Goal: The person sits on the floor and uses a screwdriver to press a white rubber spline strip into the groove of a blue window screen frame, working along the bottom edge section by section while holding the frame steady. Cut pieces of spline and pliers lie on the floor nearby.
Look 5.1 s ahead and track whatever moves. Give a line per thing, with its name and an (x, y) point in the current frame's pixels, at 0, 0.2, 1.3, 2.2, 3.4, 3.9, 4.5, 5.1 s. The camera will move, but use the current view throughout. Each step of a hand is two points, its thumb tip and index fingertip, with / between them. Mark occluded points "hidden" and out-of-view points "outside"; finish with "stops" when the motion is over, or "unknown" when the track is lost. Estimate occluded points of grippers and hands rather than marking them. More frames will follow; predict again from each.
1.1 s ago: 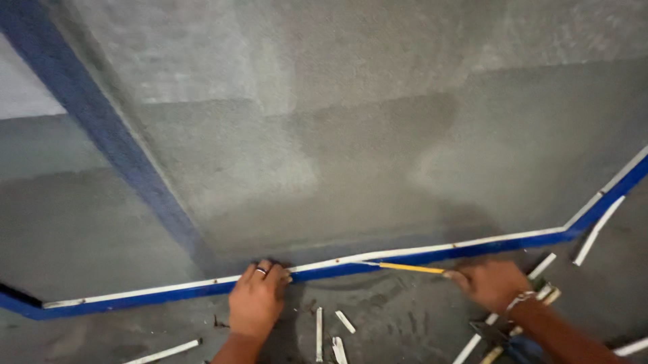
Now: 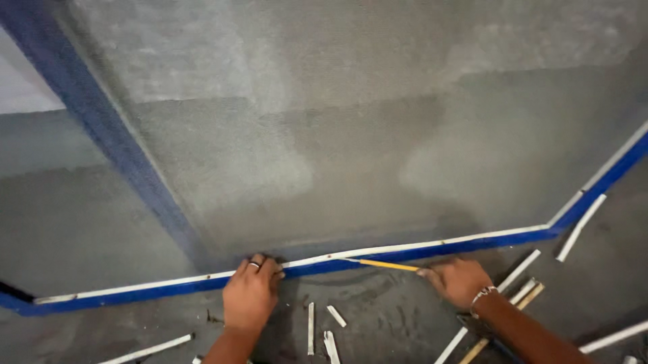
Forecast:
screwdriver with yellow shaft and green handle: (410, 268) (402, 258) (401, 257) (409, 256) (407, 276) (408, 259) (400, 274) (390, 272)
left hand: (281, 273)/(275, 272) (277, 272)/(274, 267) (202, 288)/(200, 282) stops
right hand: (420, 276)/(429, 277) (416, 265)/(437, 269) (407, 262)/(425, 261) (428, 267)/(440, 250) (429, 298)/(437, 268) (449, 270)/(439, 253) (424, 289)/(431, 275) (409, 284)/(410, 267)

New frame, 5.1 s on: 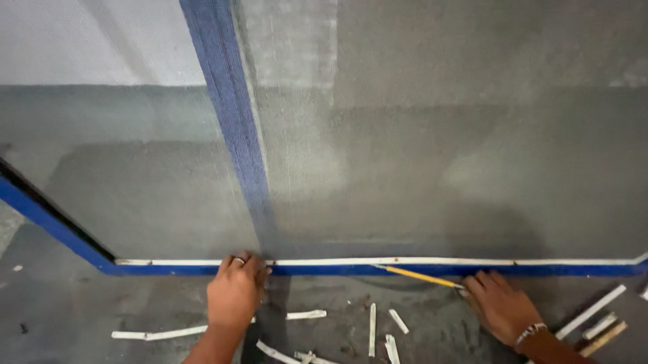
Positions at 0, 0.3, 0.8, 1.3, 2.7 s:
screwdriver with yellow shaft and green handle: (446, 283) (449, 278) (449, 272) (445, 275) (429, 294)
right hand: (466, 299)/(467, 282) (476, 299)/(474, 273) (503, 291)/(502, 276) (517, 303)/(525, 285) (477, 328)/(454, 296)

